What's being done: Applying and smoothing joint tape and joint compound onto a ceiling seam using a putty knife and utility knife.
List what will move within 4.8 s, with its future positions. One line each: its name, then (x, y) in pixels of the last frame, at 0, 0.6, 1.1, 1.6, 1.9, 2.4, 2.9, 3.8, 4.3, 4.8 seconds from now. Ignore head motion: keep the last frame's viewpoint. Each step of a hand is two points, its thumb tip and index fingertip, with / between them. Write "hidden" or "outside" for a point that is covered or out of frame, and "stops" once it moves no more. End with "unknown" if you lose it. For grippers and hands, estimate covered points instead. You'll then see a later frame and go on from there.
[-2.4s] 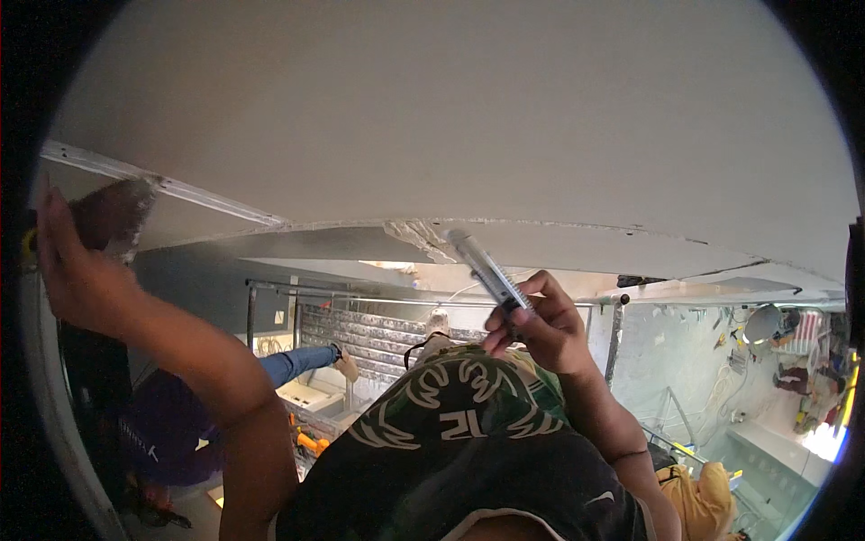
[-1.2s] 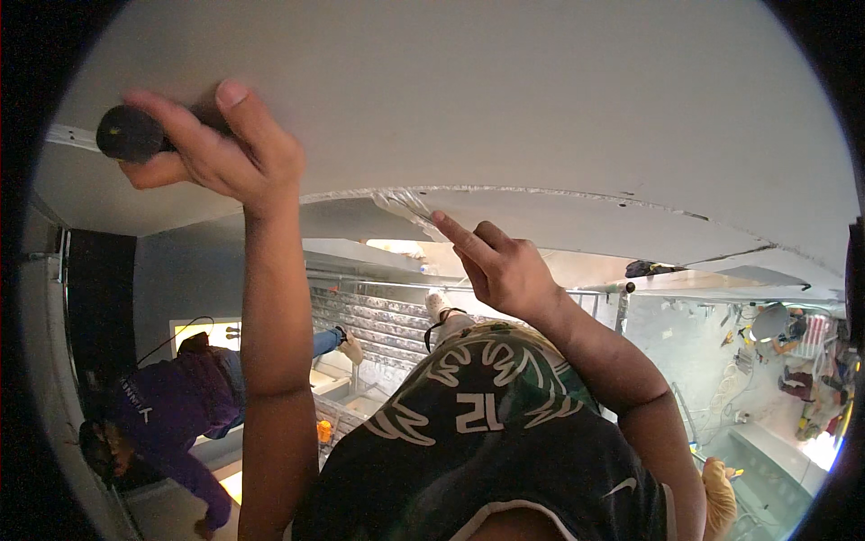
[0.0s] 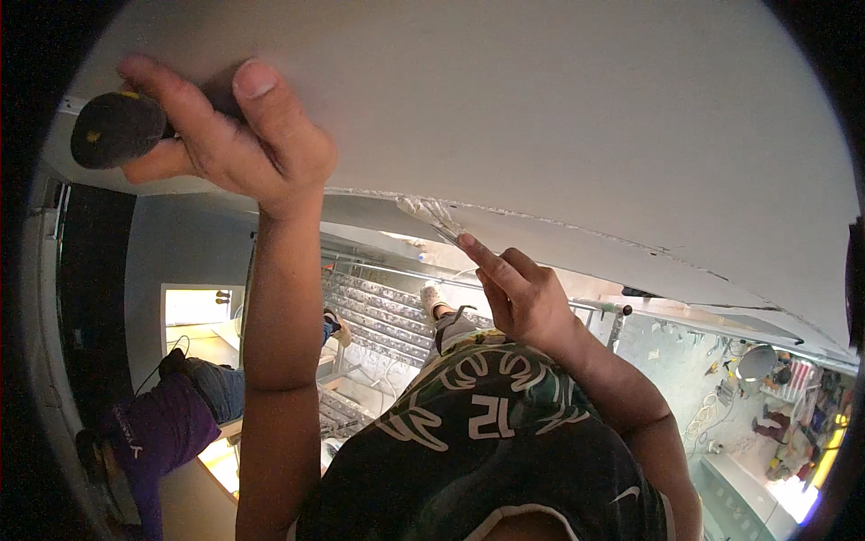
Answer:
putty knife with black and yellow handle: (138, 127) (138, 123) (139, 124) (143, 108) (128, 116) (141, 126) (152, 122) (129, 139) (126, 121) (136, 136)
silver utility knife: (468, 249) (464, 241) (501, 257) (471, 246) (462, 248) (452, 274) (470, 247) (469, 257) (463, 253) (470, 263)
left hand: (269, 75)/(146, 49) (274, 68)/(151, 54) (264, 72)/(144, 58) (277, 67)/(164, 51) (266, 70)/(151, 53) (272, 78)/(152, 58) (261, 78)/(152, 45) (252, 84)/(136, 53) (246, 67)/(141, 45) (256, 79)/(144, 56)
right hand: (487, 277)/(467, 234) (480, 261)/(459, 218) (525, 285)/(502, 243) (490, 266)/(467, 222) (476, 267)/(460, 222) (470, 297)/(447, 256) (488, 268)/(467, 227) (487, 279)/(470, 234) (469, 272)/(464, 228) (482, 282)/(469, 242)

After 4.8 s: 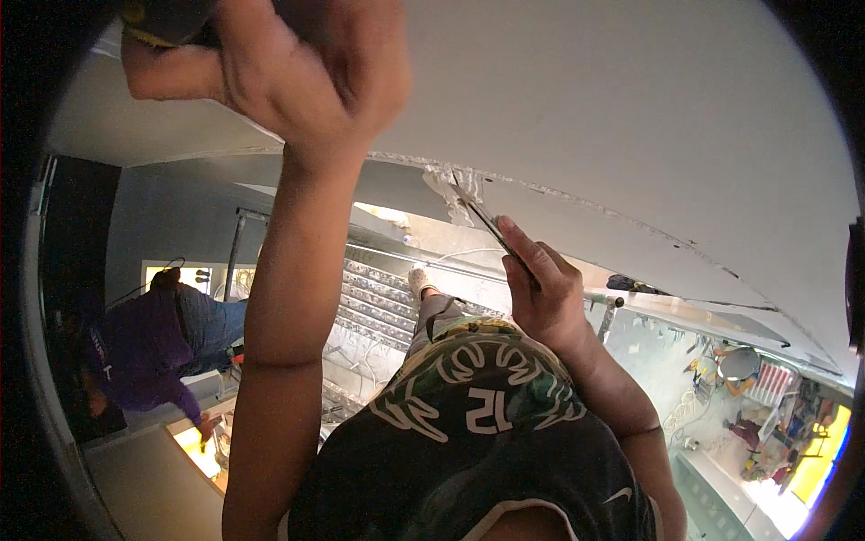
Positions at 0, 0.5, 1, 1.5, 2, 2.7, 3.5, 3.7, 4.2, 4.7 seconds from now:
putty knife with black and yellow handle: (173, 19) (182, 7) (190, 7) (185, 13) (211, 19) (103, 201) (170, 91) (167, 91) stops
silver utility knife: (501, 239) (496, 226) (488, 236) (499, 245) (499, 260) (477, 237) (422, 214) (423, 211) (418, 206) (430, 228)
right hand: (510, 261)/(504, 217) (503, 250)/(501, 201) (496, 254)/(487, 212) (505, 259)/(499, 217) (509, 273)/(503, 246) (468, 250)/(482, 237) (414, 218)/(415, 220) (411, 214)/(415, 222) (403, 211)/(412, 221) (418, 230)/(425, 235)

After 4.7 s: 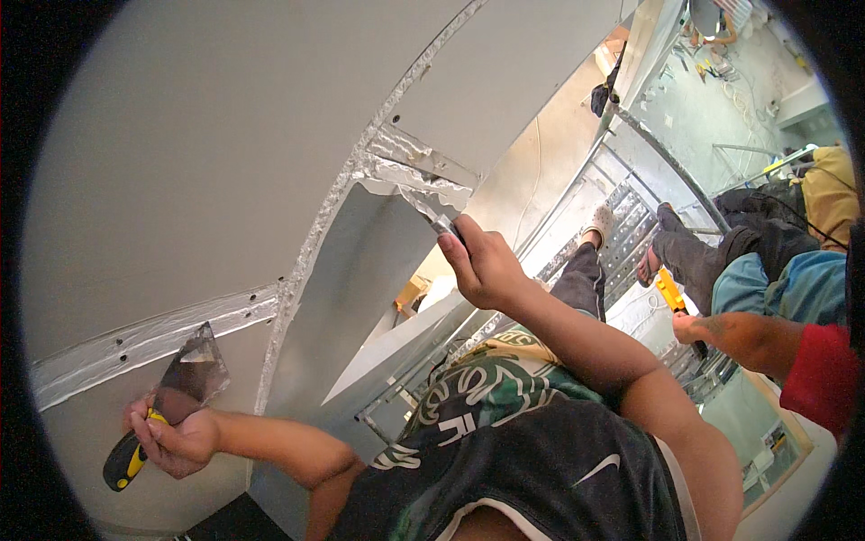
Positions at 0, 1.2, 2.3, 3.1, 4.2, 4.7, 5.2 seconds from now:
putty knife with black and yellow handle: (169, 403) (165, 396) (169, 406) (172, 405) (177, 413) stops
silver utility knife: (445, 227) (479, 232) (399, 242) (387, 243) (442, 155) (447, 169) (451, 159)
left hand: (147, 427)/(128, 406) (147, 418)/(131, 402) (149, 430)/(131, 408) (156, 435)/(134, 412) (155, 439)/(136, 422) (160, 447)/(141, 429) (161, 443)/(144, 426)
right hand: (440, 240)/(451, 238) (477, 233)/(486, 240) (393, 257)/(410, 259) (378, 262)/(395, 268) (442, 168)/(483, 153) (453, 183)/(491, 174) (446, 174)/(485, 161)

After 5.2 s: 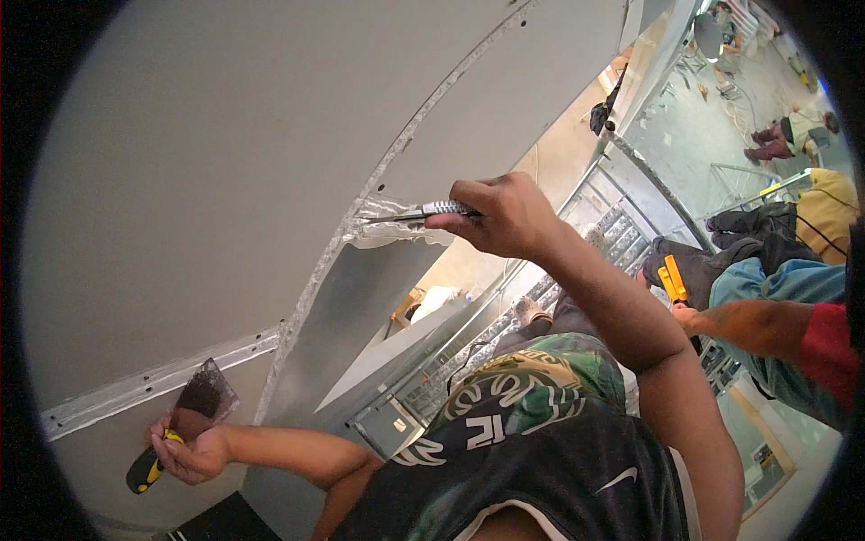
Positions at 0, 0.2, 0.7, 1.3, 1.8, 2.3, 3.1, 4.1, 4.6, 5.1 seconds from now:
silver utility knife: (438, 210) (436, 203) (483, 230) (428, 210) (485, 208) (438, 211) (462, 232) (405, 272) (420, 258) (427, 275)
right hand: (432, 225)/(470, 211) (431, 220)/(470, 206) (472, 240)/(504, 233) (424, 226)/(460, 212) (476, 223)/(513, 211) (433, 225)/(471, 214) (464, 248)/(468, 227) (399, 286)/(409, 277) (415, 275)/(433, 257) (425, 290)/(430, 278)

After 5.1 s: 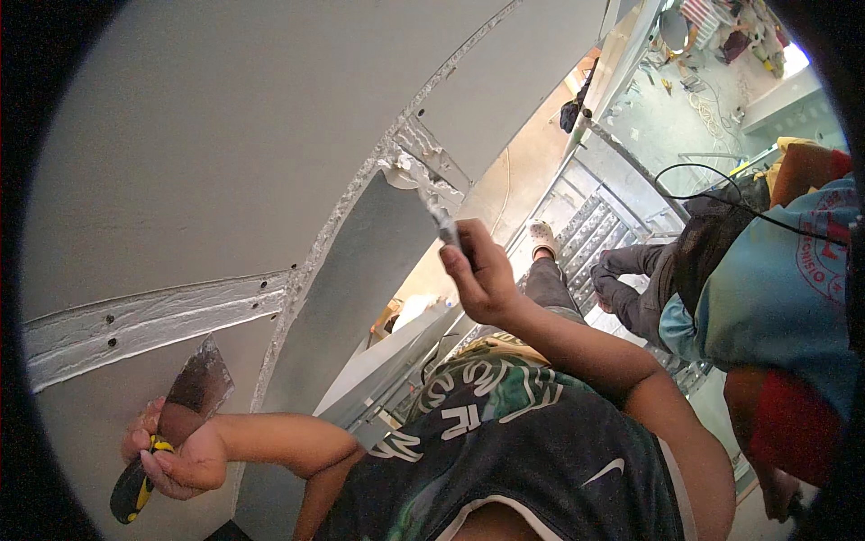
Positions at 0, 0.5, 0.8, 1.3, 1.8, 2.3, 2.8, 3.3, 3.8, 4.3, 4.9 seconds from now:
putty knife with black and yellow handle: (174, 427) (173, 424) (175, 428) (177, 430) (179, 428) (192, 422) (187, 414) (187, 413) (179, 410) (180, 403) (173, 409)
silver utility knife: (447, 230) (436, 218) (425, 229) (430, 211) (446, 210) (433, 220) (405, 220) (405, 214) (406, 208) (425, 218) (443, 234)
left hand: (158, 461)/(133, 445) (157, 458)/(133, 440) (162, 462)/(138, 449) (169, 462)/(142, 451) (169, 461)/(143, 443) (178, 466)/(150, 453) (175, 478)/(145, 463) (173, 477)/(145, 457) (159, 460)/(130, 441) (160, 455)/(130, 428) (150, 459)/(125, 435)
right hand: (448, 244)/(449, 235) (430, 230)/(431, 225) (443, 232)/(415, 254) (425, 225)/(433, 219) (456, 214)/(437, 226) (423, 233)/(433, 238) (398, 230)/(407, 242) (398, 223)/(403, 237) (402, 215)/(409, 225) (420, 225)/(423, 238) (427, 235)/(428, 250)

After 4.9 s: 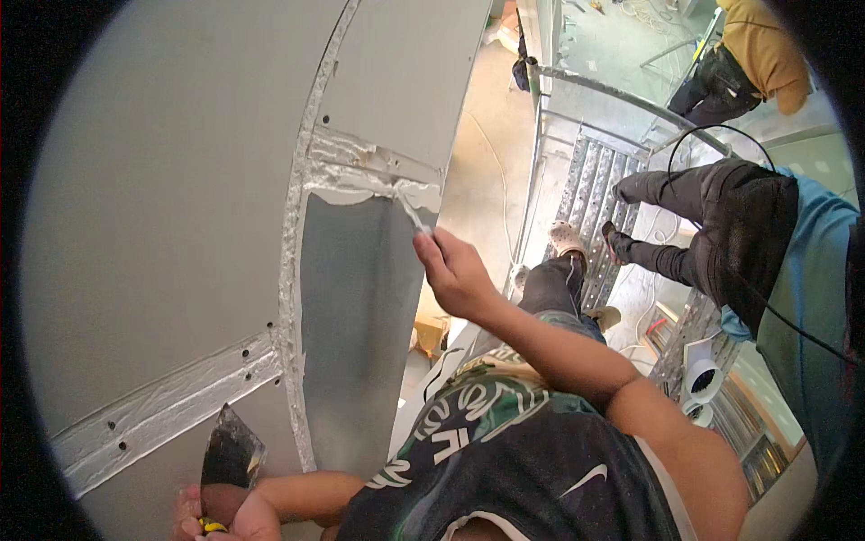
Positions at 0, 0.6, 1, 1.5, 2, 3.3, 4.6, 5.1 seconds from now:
silver utility knife: (423, 231) (415, 218) (372, 211) (412, 225) (422, 239) (406, 218) (384, 229) (383, 234)
left hand: outside/(183, 529) (214, 540)/(183, 515) (210, 533)/(175, 504) (213, 528)/(175, 505) (207, 523)/(169, 499) (210, 520)/(182, 518) (220, 535)/(180, 516) outside/(189, 522)
right hand: (405, 239)/(417, 253) (406, 227)/(417, 243) (365, 222)/(383, 236) (404, 232)/(415, 245) (413, 240)/(422, 249) (393, 237)/(413, 239) (377, 240)/(395, 243) (375, 245)/(394, 250)

